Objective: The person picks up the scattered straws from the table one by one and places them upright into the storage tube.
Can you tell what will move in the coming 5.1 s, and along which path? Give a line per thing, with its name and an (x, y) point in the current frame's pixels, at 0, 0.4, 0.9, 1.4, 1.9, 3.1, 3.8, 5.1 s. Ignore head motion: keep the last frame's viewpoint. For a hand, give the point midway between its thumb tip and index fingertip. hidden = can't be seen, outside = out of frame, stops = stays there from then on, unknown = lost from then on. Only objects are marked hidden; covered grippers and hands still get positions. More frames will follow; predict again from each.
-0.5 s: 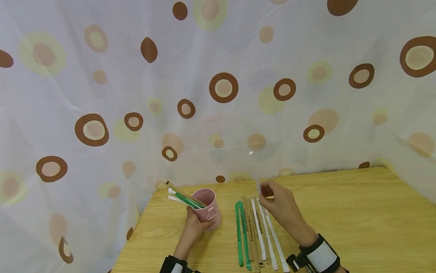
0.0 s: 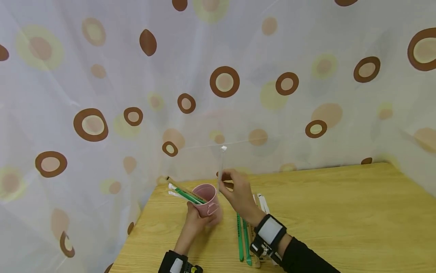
white paper-wrapped straw: (221, 177) (196, 189) (194, 190) (193, 196) stops
white paper-wrapped straw: (268, 212) (268, 212) (268, 212) (268, 212) (268, 212) (278, 231) (280, 230) (278, 203)
right hand: (225, 177) (206, 191) (203, 194) (208, 191) (236, 195) (279, 222) (279, 221) (277, 196)

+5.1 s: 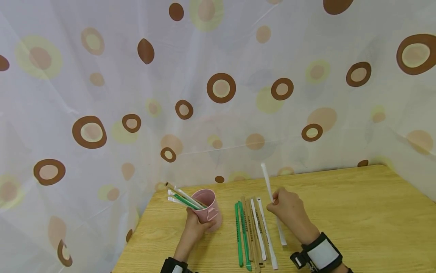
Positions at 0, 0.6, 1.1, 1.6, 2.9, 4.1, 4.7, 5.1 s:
white paper-wrapped straw: (274, 204) (273, 190) (273, 184) (276, 183) (260, 187) (196, 194) (198, 193) (194, 200)
right hand: (275, 200) (276, 190) (275, 186) (277, 185) (263, 187) (201, 194) (206, 194) (206, 195)

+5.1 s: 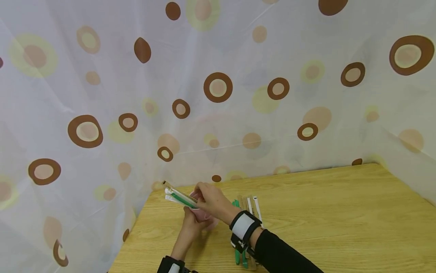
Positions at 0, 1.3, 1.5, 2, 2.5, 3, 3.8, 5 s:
white wrapped straw with black tip: (259, 212) (259, 212) (259, 212) (258, 230) (260, 229) (261, 222) (260, 193) (263, 180)
right hand: (203, 194) (266, 220) (267, 222) (266, 225) (266, 224) (264, 218) (265, 192) (267, 186)

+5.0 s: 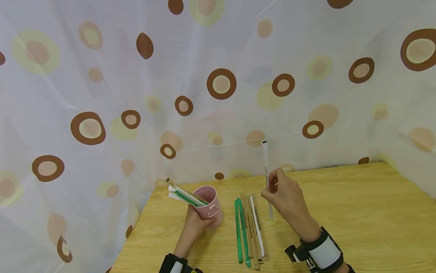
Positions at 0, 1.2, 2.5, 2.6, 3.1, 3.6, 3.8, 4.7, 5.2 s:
white wrapped straw with black tip: (268, 180) (261, 182) (206, 184) (203, 185) (190, 198) (189, 200) (189, 200) (189, 200) hidden
right hand: (272, 185) (264, 187) (212, 185) (210, 186) (208, 190) (220, 185) (232, 188) (264, 218) (262, 220)

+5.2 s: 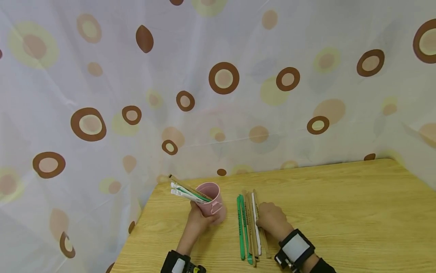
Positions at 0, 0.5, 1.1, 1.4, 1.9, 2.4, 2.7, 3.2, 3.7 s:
brown paper-wrapped straw: (262, 224) (264, 222) (261, 215) (256, 191) (259, 174) (259, 171) (259, 170) (241, 175) (213, 176)
right hand: (265, 218) (266, 216) (262, 202) (259, 190) (263, 178) (264, 175) (263, 175) (245, 177) (217, 174)

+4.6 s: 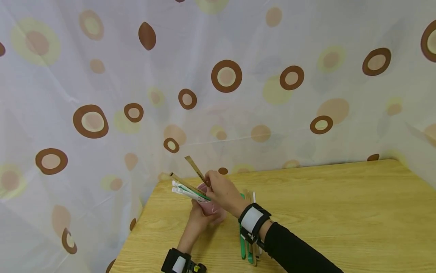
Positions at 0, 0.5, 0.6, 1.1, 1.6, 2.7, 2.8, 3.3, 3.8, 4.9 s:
brown paper-wrapped straw: (205, 180) (201, 184) (194, 190) stops
white paper-wrapped straw: (254, 197) (254, 197) (254, 197) (254, 197) (254, 197) (262, 222) (262, 222) (263, 222) (264, 221) (257, 190)
right hand: (212, 183) (212, 185) (212, 185) (225, 181) (253, 194) (264, 214) (263, 214) (263, 214) (263, 213) (259, 185)

